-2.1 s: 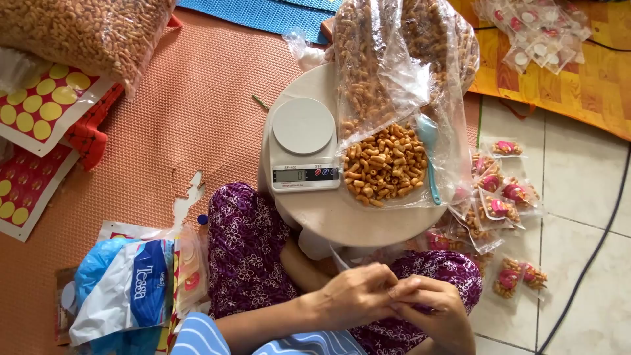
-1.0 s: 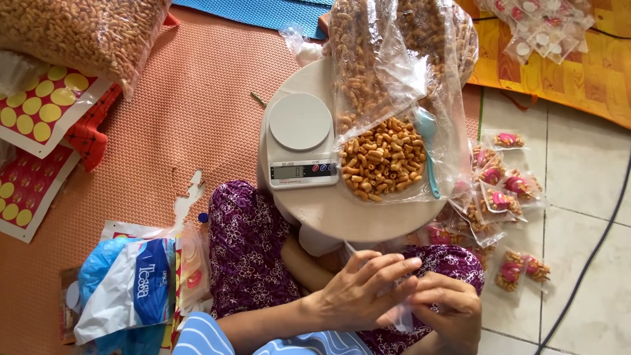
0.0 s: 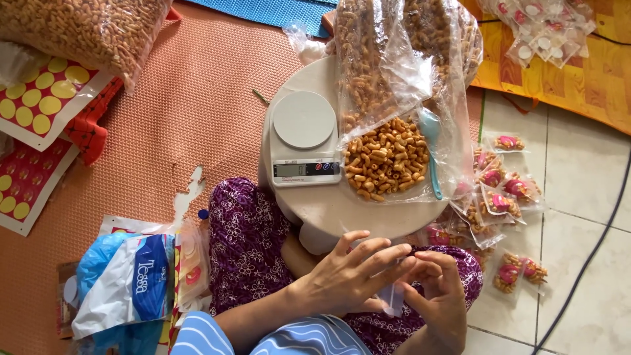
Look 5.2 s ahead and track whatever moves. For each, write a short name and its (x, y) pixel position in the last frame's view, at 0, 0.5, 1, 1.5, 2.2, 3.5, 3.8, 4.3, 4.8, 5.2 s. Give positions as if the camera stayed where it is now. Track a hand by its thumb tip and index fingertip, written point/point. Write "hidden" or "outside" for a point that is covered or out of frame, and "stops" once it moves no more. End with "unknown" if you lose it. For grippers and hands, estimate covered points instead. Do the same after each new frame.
small clear zip bag with pink round sticker: (386, 291) (381, 286) (385, 213) (348, 220) (357, 289) (325, 239) (342, 238) (344, 235) (347, 229) (345, 224)
light blue plastic spoon: (432, 151) (432, 151) (432, 151) (432, 151) (432, 151) (432, 151) (432, 151) (432, 151) (432, 151) (458, 147)
left hand: (391, 308)/(411, 258) (394, 310)/(408, 252) (400, 274)/(400, 266) (340, 218)/(340, 149) (352, 330)/(388, 242) (376, 241)/(362, 204) (377, 252)/(352, 196) (368, 251)/(344, 193) (372, 246)/(346, 188) (365, 240)/(338, 187)
right hand: (400, 292)/(419, 254) (393, 293)/(415, 243) (393, 253)/(414, 230) (372, 267)/(378, 262) (394, 308)/(389, 293) (363, 252)/(364, 248) (415, 180)/(421, 179) (486, 141)/(503, 143) (442, 187)/(445, 170) (461, 177)/(463, 160)

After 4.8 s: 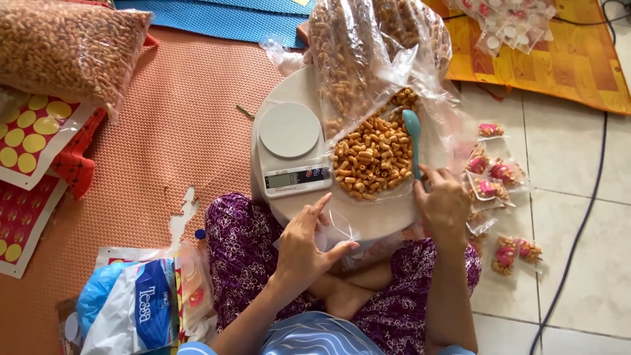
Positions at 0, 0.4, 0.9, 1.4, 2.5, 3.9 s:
small clear zip bag with pink round sticker: (331, 233) (329, 228) (332, 231) (346, 206) (355, 187) (341, 190)
light blue plastic spoon: (415, 144) (424, 144) (431, 127) (424, 133) (404, 154) (423, 134)
left hand: (357, 246)/(326, 193) (350, 242)/(319, 192) (354, 244)/(324, 193) (371, 218)/(343, 170) (382, 193)/(352, 154) (366, 199)/(333, 157)
right hand: (420, 182)/(421, 165) (435, 170)/(435, 154) (442, 136)/(441, 126) (452, 126)/(458, 115) (429, 140)/(428, 107) (446, 133)/(444, 131)

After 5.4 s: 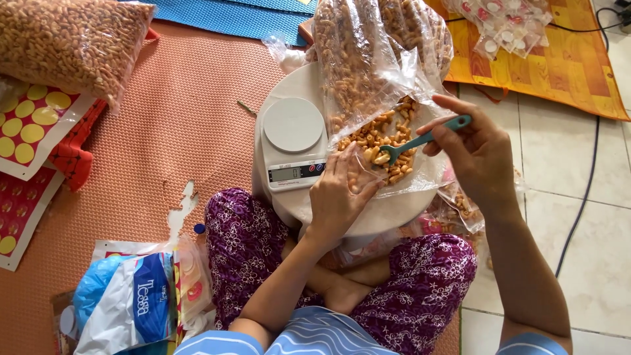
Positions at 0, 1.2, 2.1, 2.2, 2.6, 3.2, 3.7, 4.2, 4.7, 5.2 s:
small clear zip bag with pink round sticker: (359, 176) (351, 200) (356, 190) (355, 190) (349, 187) (356, 183) (355, 178) (362, 175) (360, 171) (359, 170)
light blue plastic spoon: (422, 139) (430, 126) (425, 130) (424, 128) (422, 133) (411, 131) (433, 124) (415, 142) (421, 160) (431, 166)
left hand: (382, 183)/(352, 144) (381, 225)/(307, 167) (386, 203)/(348, 151) (388, 206)/(350, 152) (382, 201)/(346, 150) (385, 196)/(352, 146) (383, 187)/(349, 142) (386, 190)/(349, 142) (391, 187)/(339, 132) (389, 188)/(346, 133)
right hand: (435, 132)/(437, 99) (442, 137)/(440, 135) (448, 132)/(445, 125) (447, 130)/(444, 123) (446, 131)/(442, 123) (434, 131)/(431, 123) (479, 120)/(485, 105) (432, 128)/(428, 98) (451, 168)/(458, 145) (469, 185)/(481, 177)

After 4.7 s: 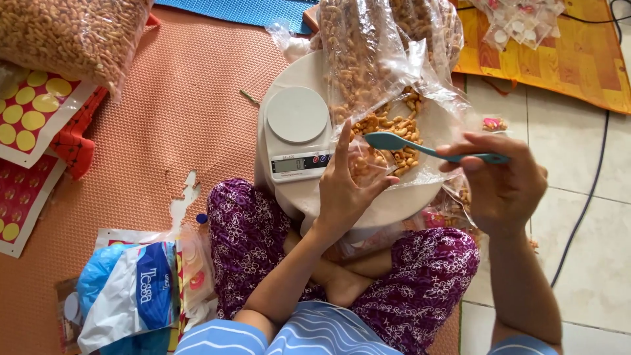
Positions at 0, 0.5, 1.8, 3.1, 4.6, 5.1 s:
small clear zip bag with pink round sticker: (367, 163) (365, 162) (374, 214) (369, 226) (378, 234) (377, 235)
light blue plastic spoon: (432, 152) (441, 159) (413, 136) stops
left hand: (399, 180)/(346, 123) (396, 180)/(353, 124) (389, 187)/(385, 185) (385, 206)/(382, 209) (395, 207)/(391, 201) (392, 213)/(388, 206)
right hand: (462, 160)/(471, 136) (480, 179)/(493, 171) (393, 194)/(395, 193) (397, 213)/(401, 219) (391, 210)/(393, 209) (388, 212)/(389, 212)

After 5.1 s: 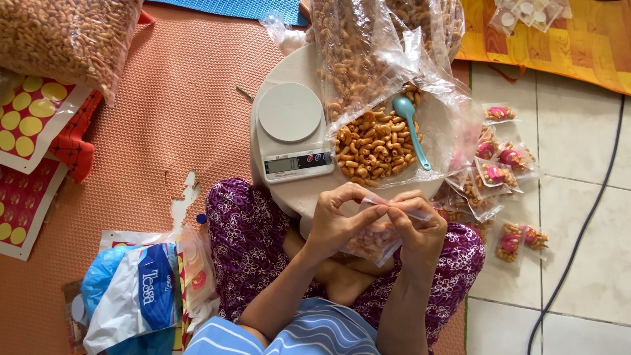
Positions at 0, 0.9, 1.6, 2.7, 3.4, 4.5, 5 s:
small clear zip bag with pink round sticker: (375, 235) (369, 240) (378, 234) (373, 245) (264, 96) (286, 116) (286, 116)
left hand: (389, 213)/(385, 206) (380, 203)/(374, 205) (388, 212)/(380, 211) (369, 213)/(360, 217) (270, 149)/(262, 153) (368, 270)/(380, 274) (359, 235)/(364, 229)
right hand: (387, 211)/(388, 210) (384, 212)/(388, 207) (386, 211)/(392, 213) (401, 218)/(408, 220) (497, 244)/(490, 240) (446, 223)/(434, 213) (373, 231)/(373, 228)

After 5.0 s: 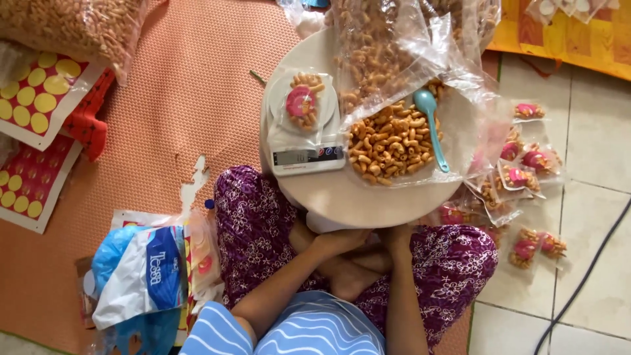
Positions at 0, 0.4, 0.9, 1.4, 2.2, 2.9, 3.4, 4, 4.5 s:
small clear zip bag with pink round sticker: hidden (386, 259) (429, 234) (397, 229) (377, 222) (367, 205) (371, 220) (370, 221) (403, 186)
left hand: (368, 229)/(374, 223) (361, 238)/(374, 234) (394, 251)/(405, 249) (397, 268)/(389, 257) (398, 280)/(390, 260) (392, 239)/(380, 245) (407, 262)/(405, 209) (387, 212)/(411, 207) (400, 233)/(393, 199)
right hand: (382, 226)/(383, 223) (394, 245)/(393, 234) (463, 218)/(471, 198) (381, 269)/(406, 243) (391, 277)/(403, 249) (396, 251)/(400, 241) (402, 241)/(409, 230) (418, 251)/(386, 240) (415, 237)/(412, 202)

